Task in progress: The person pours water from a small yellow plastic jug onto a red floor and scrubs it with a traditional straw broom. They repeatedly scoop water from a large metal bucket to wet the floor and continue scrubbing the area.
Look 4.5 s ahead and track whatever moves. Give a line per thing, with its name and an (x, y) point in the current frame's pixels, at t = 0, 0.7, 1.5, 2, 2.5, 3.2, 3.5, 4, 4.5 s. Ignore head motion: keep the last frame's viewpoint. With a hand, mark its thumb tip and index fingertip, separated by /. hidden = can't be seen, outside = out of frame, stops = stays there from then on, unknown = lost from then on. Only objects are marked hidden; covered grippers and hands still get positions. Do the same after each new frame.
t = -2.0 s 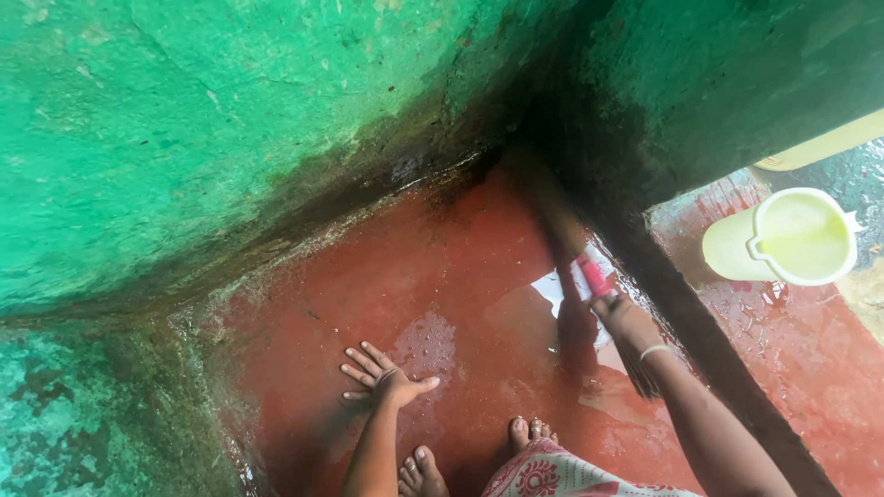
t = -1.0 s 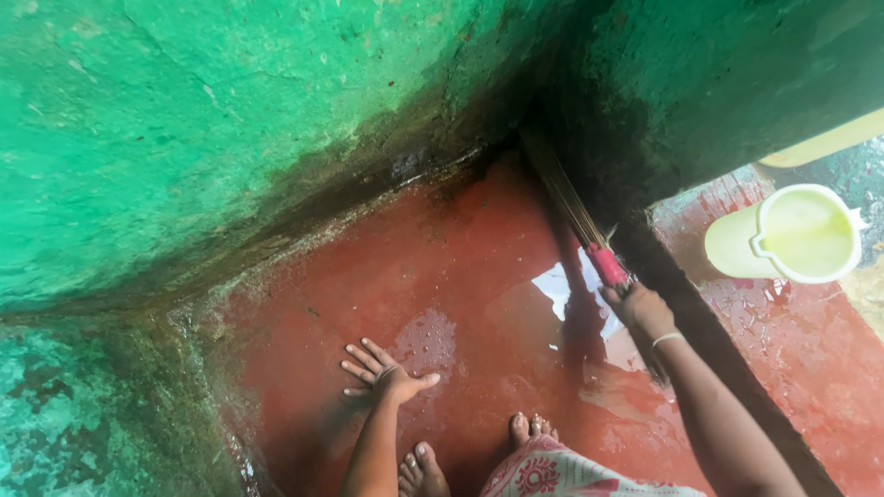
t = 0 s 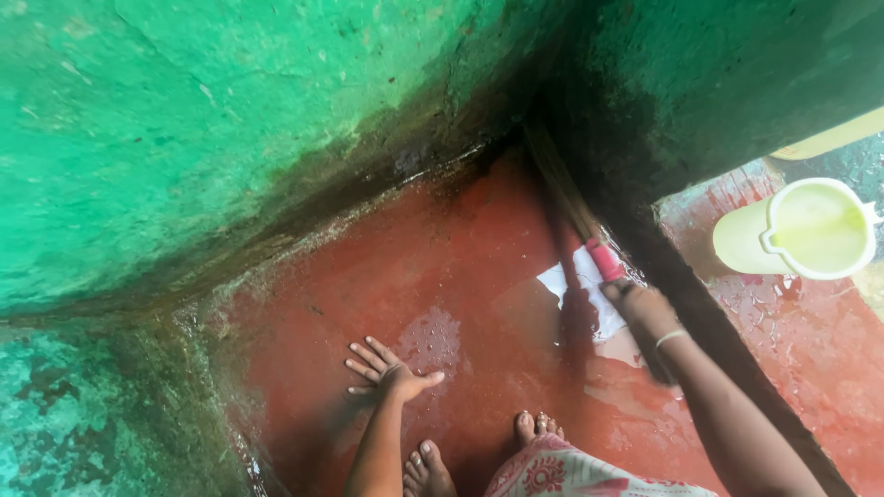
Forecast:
straw broom with pink band: (601, 255) (529, 316) (604, 271) (607, 276) (584, 288) (549, 353) (576, 336) (559, 380) (579, 315)
left hand: (443, 375)/(364, 339) (444, 375)/(365, 337) (443, 374)/(364, 337) (443, 374)/(364, 337) (443, 372)/(364, 335) (422, 356)/(359, 342) (418, 357)/(362, 362) (497, 347)/(440, 329) (583, 317)/(532, 290)
right hand: (602, 289)/(620, 292) (560, 333)/(565, 334) (598, 305)/(604, 310) (600, 311)/(613, 320) (590, 326)/(589, 326) (568, 382)/(574, 375) (587, 369)/(608, 362) (573, 413)/(594, 404) (695, 394)/(726, 404)

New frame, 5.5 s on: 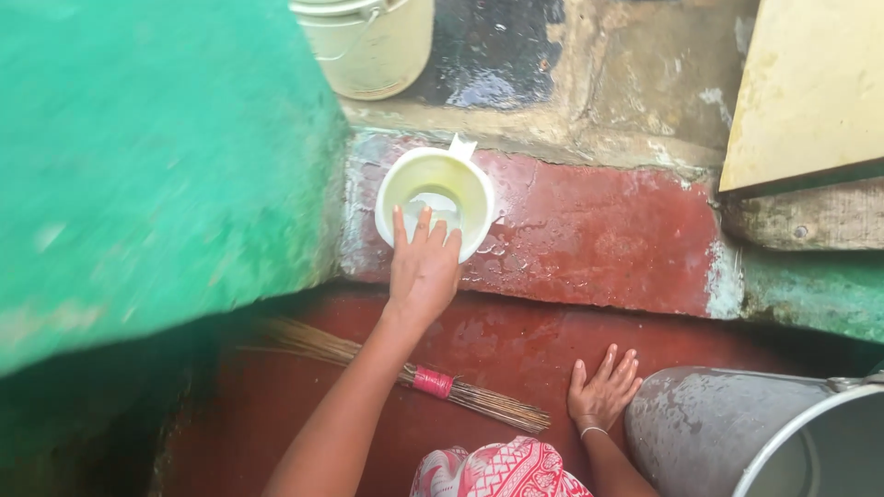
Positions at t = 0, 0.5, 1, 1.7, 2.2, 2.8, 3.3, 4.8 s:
straw broom with pink band: (425, 380) (425, 380) (425, 380) (425, 380) (425, 380) (425, 380) (440, 418) (562, 490)
small pale yellow plastic jug: (435, 203) (518, 189) (518, 181) (497, 165) (499, 150) (492, 126) (481, 133) (880, 493)
left hand: (457, 260)/(460, 227) (505, 246)/(504, 247) (527, 255)/(519, 242) (539, 248)/(516, 233) (546, 241)/(521, 220) (538, 226)/(523, 196) (527, 227)/(508, 197) outside
right hand: (578, 363)/(616, 345) (567, 366)/(604, 350) (530, 468)/(534, 442) (525, 487)/(535, 469) outside outside (443, 439)/(452, 415) (544, 488)/(566, 495)

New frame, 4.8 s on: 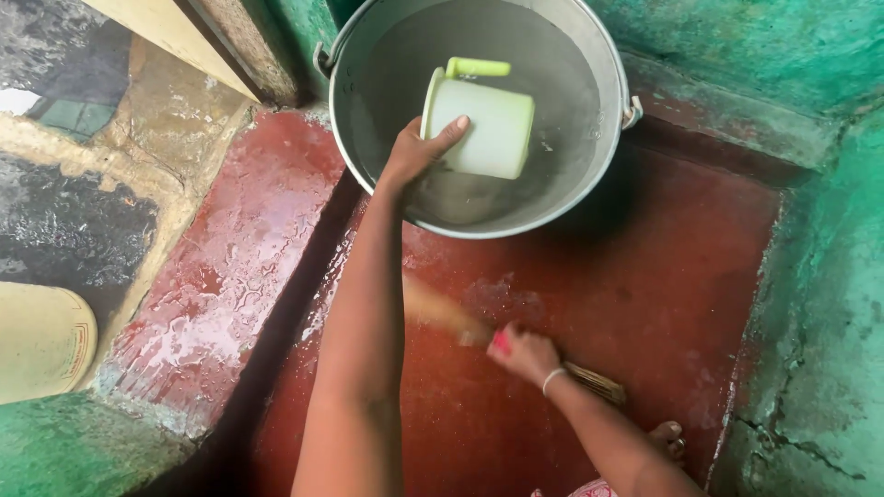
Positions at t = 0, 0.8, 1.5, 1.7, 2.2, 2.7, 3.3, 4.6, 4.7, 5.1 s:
straw broom with pink band: (497, 340) (541, 377) (601, 288) (537, 289) (536, 291) (549, 296) (582, 284) (607, 278) (545, 265) (618, 270)
small pale yellow plastic jug: (478, 127) (417, 156) (501, 270) (495, 251) (490, 239) (485, 241) (483, 240) (463, 252) stops
left hand: (466, 124)/(451, 125) (430, 235)/(426, 214) (501, 311)/(502, 300) (495, 287)/(499, 282) (485, 277)/(495, 277) (482, 277)/(498, 276) (483, 278)/(483, 277) (497, 281)/(480, 281) stops
right hand: (489, 356)/(509, 337) (544, 386)/(548, 358) (582, 282)/(592, 299) (532, 286)/(548, 296) (531, 291)/(550, 294) (551, 293)/(567, 301) (580, 282)/(581, 301) (590, 269)/(585, 288) (546, 263)/(551, 273) (597, 258)/(586, 279)

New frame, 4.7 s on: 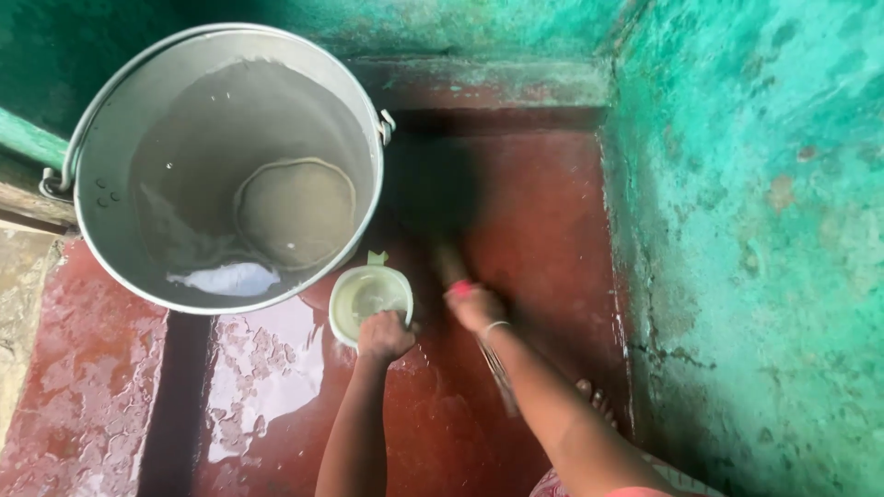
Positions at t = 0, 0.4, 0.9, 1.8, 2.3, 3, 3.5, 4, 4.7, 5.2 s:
straw broom with pink band: (460, 289) (527, 268) (557, 268) (470, 298) (456, 300) (499, 287) (478, 304) (470, 307) (533, 284) (502, 278)
right hand: (457, 289)/(468, 295) (502, 266)/(502, 288) (533, 265)/(533, 284) (467, 301)/(480, 315) (449, 307)/(462, 320) (493, 283)/(501, 304) (470, 305)/(484, 322) (463, 311)/(478, 329) (517, 281)/(517, 302) (492, 277)/(496, 294)

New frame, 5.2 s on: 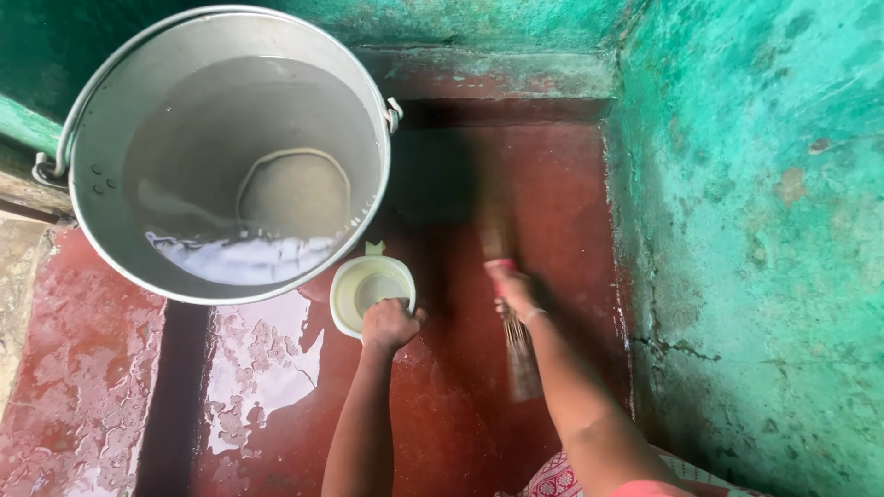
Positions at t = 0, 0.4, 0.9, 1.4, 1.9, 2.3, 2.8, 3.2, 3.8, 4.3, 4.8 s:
straw broom with pink band: (500, 265) (470, 270) (458, 295) (491, 285) (512, 275) (542, 272) (509, 260) (465, 295) (462, 305) (506, 281) (486, 305)
small pale yellow plastic jug: (373, 295) (370, 294) (370, 293) (371, 289) (372, 291) (372, 292) (372, 291) (368, 295) (376, 327) (478, 305) (395, 395)
left hand: (420, 311)/(405, 318) (418, 309)/(403, 316) (419, 306)/(403, 314) (419, 304)/(404, 311) (420, 306)/(406, 313) (420, 307)/(405, 314) (419, 307)/(405, 313) (417, 307)/(402, 312) (386, 358)/(391, 354) (481, 334)/(488, 314) (407, 382)/(408, 373)
right hand: (490, 264)/(494, 282) (462, 273)/(476, 287) (456, 291)/(473, 302) (486, 293)/(491, 309) (497, 273)/(496, 295) (512, 265)/(508, 287) (491, 262)/(498, 279) (461, 294)/(480, 307) (451, 308)/(472, 315) (496, 273)/(506, 273) (464, 321)/(485, 315)

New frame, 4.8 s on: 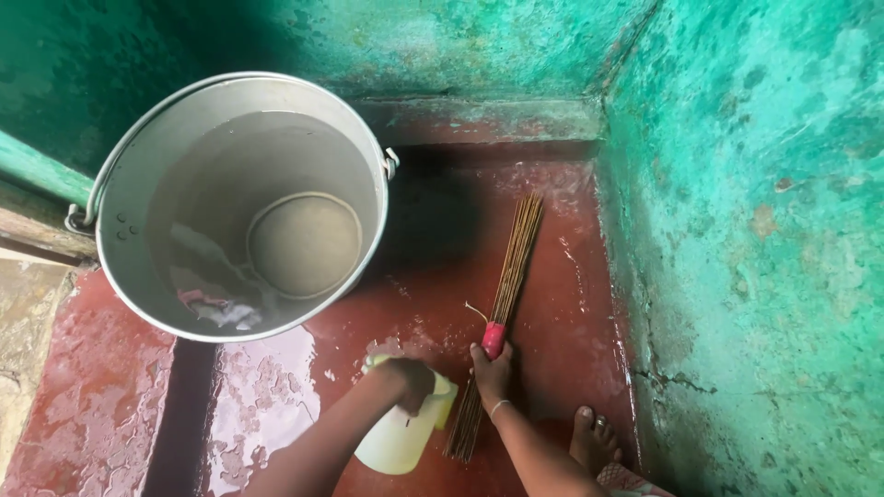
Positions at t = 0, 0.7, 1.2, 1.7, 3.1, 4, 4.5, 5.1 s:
straw broom with pink band: (496, 330) (529, 283) (420, 223) (467, 282) (590, 225) (529, 222) (548, 226) (447, 229)
small pale yellow plastic jug: (402, 414) (455, 231) (370, 316) (372, 314) (374, 318) stops
left hand: (413, 401)/(415, 393) (457, 264)/(470, 254) (413, 324)/(401, 323) (418, 321)/(405, 324) (418, 326)/(408, 329) stops
right hand: (473, 346)/(495, 340) (515, 307)/(546, 284) (438, 247)/(441, 228) (466, 301)/(481, 264) (560, 231)/(571, 219) (504, 232)/(520, 219) (532, 235)/(547, 220) (442, 246)/(459, 221)

